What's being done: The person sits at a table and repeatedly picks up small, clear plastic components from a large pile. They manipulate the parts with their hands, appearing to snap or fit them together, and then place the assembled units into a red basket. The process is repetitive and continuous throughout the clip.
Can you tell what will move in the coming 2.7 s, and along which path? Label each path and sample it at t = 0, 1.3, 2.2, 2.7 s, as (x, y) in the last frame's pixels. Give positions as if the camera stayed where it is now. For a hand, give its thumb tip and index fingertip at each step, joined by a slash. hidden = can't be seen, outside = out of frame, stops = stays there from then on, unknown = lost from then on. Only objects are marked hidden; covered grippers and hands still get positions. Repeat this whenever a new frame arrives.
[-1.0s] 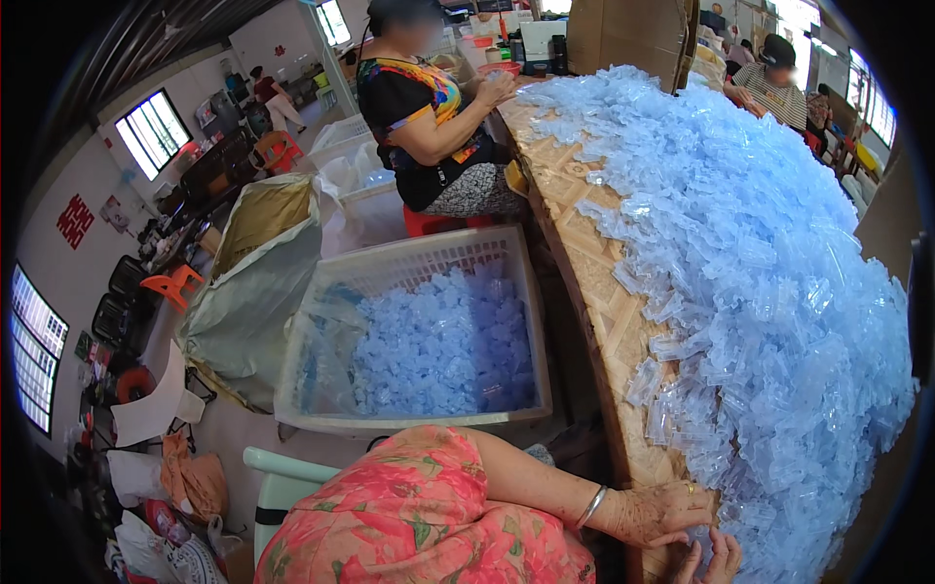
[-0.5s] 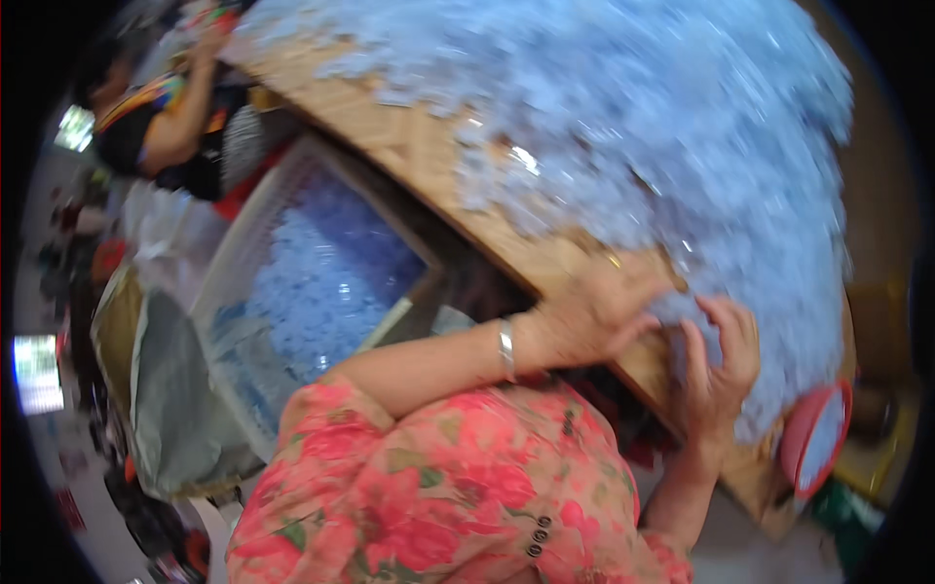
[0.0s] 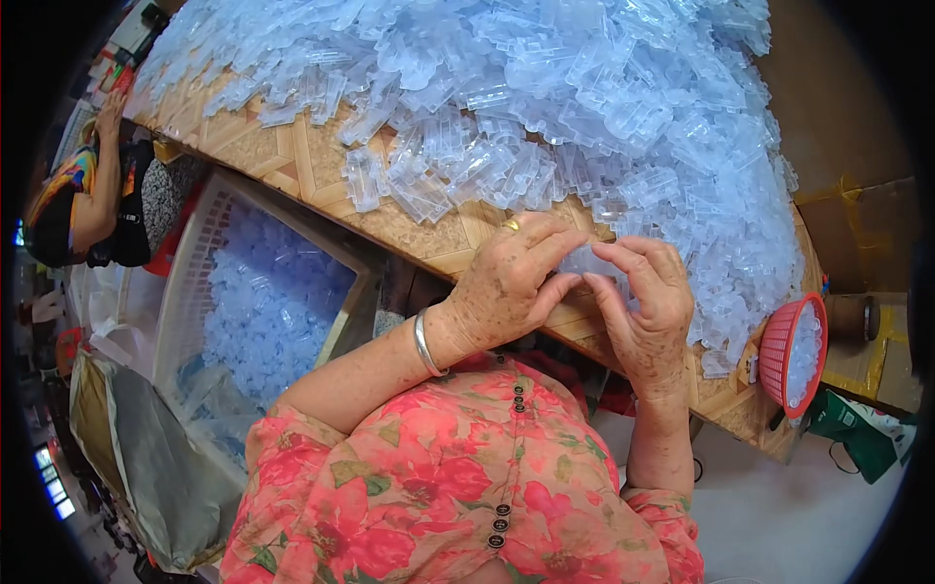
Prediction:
clear blue plastic component: (587, 263) (552, 268) (546, 277) (494, 254)
left hand: (570, 278)/(581, 236) (543, 277)/(562, 238) (546, 269)/(551, 265) (478, 268)/(487, 231)
right hand: (597, 276)/(606, 249) (561, 263)/(572, 247) (546, 259)/(551, 253) (640, 270)/(632, 251)

